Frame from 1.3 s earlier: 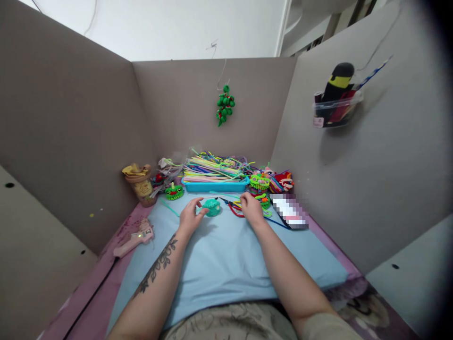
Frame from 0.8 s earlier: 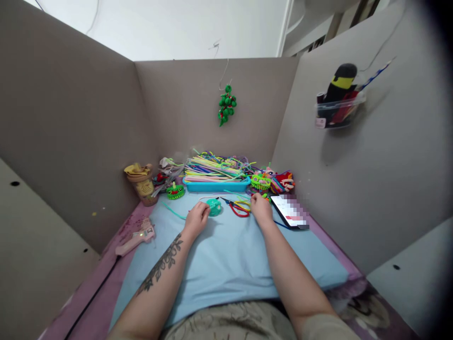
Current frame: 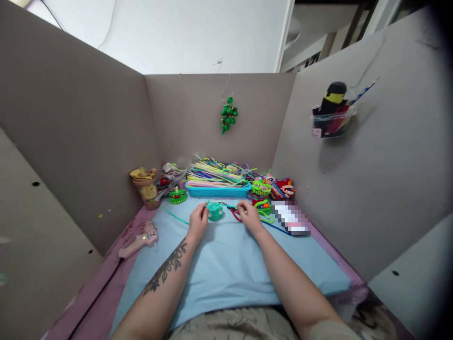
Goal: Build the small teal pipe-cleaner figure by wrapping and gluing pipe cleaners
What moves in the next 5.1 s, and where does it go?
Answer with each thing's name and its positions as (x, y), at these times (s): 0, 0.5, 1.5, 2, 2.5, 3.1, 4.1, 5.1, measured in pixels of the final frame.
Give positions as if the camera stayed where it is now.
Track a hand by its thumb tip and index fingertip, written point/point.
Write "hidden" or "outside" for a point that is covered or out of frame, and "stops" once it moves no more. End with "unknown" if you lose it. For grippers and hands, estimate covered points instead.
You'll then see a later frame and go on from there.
left hand: (207, 209)/(208, 203) (206, 208)/(209, 208) (214, 213)/(218, 210) (217, 213)/(218, 214) (217, 213)/(218, 214) (218, 213)/(218, 219) (217, 212)/(218, 220) (215, 214)/(216, 215)
right hand: (240, 207)/(237, 209) (238, 208)/(236, 210) (221, 213)/(218, 213) (222, 213)/(219, 213) (222, 213)/(218, 212) (222, 214)/(217, 212) (223, 215)/(217, 214) (220, 216)/(216, 217)

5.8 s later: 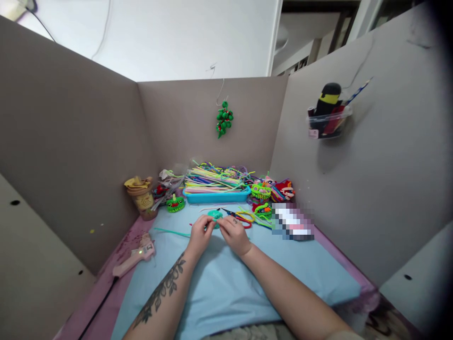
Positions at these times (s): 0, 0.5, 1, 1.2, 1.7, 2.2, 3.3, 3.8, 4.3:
long teal pipe cleaner: (183, 234) (175, 245) (173, 247) (171, 253) stops

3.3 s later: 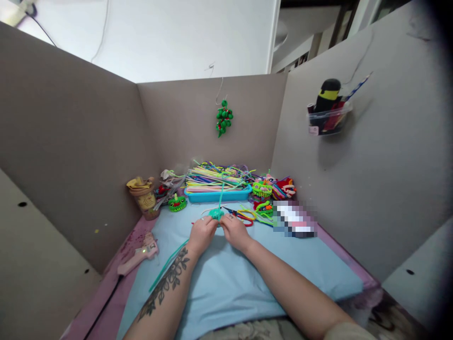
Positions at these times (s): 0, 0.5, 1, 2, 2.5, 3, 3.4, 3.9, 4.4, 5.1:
long teal pipe cleaner: (176, 252) (175, 253) (176, 251) (175, 247) (181, 233) (180, 233) (180, 229) (185, 220) (182, 229) (184, 228)
right hand: (222, 223)/(219, 227) (221, 225)/(215, 217) (220, 224)/(216, 223) (222, 222)/(220, 223) (220, 222)/(218, 225) (222, 223)/(219, 224) (221, 223)/(219, 223) (223, 225)/(220, 228) (222, 223)/(218, 224) (221, 223)/(219, 224)

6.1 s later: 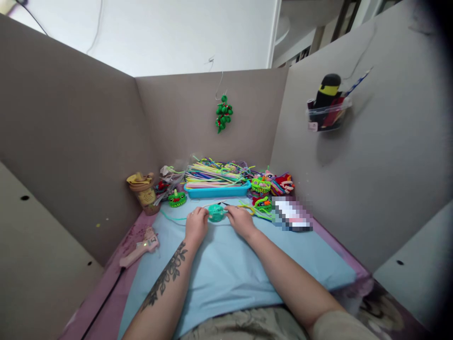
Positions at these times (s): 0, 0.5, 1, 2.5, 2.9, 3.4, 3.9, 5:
long teal pipe cleaner: (180, 222) (181, 225) (178, 225) (184, 229) stops
short pale pipe cleaner piece: hidden hidden (249, 195) (224, 197) (216, 207) (217, 209) (217, 209) hidden
left hand: (207, 216)/(209, 214) (209, 215)/(213, 216) (205, 211)/(208, 209) (211, 214)/(216, 207) (213, 214)/(218, 212) (215, 216)/(221, 213) (218, 217)/(222, 215) (216, 217)/(219, 221)
right hand: (227, 213)/(224, 210) (257, 200)/(253, 201) (260, 203)/(257, 201) (235, 204)/(230, 203) (225, 214)/(222, 212) (226, 213)/(221, 209) (225, 213)/(221, 212) (221, 218)/(217, 218)

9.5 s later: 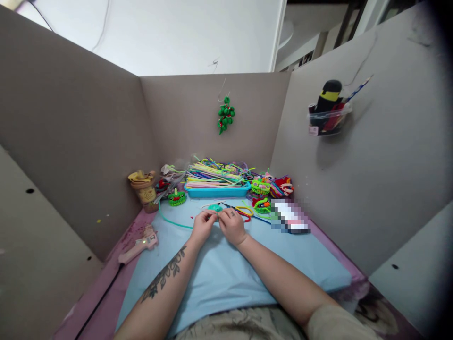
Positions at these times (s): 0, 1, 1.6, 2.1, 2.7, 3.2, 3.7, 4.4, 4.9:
right hand: (220, 217)/(216, 217) (222, 217)/(224, 222) (220, 218)/(220, 218) (222, 215)/(219, 216) (220, 218)/(217, 213) (219, 217)/(217, 217) (222, 214)/(220, 214) (222, 214)/(222, 218) (221, 215)/(221, 219)

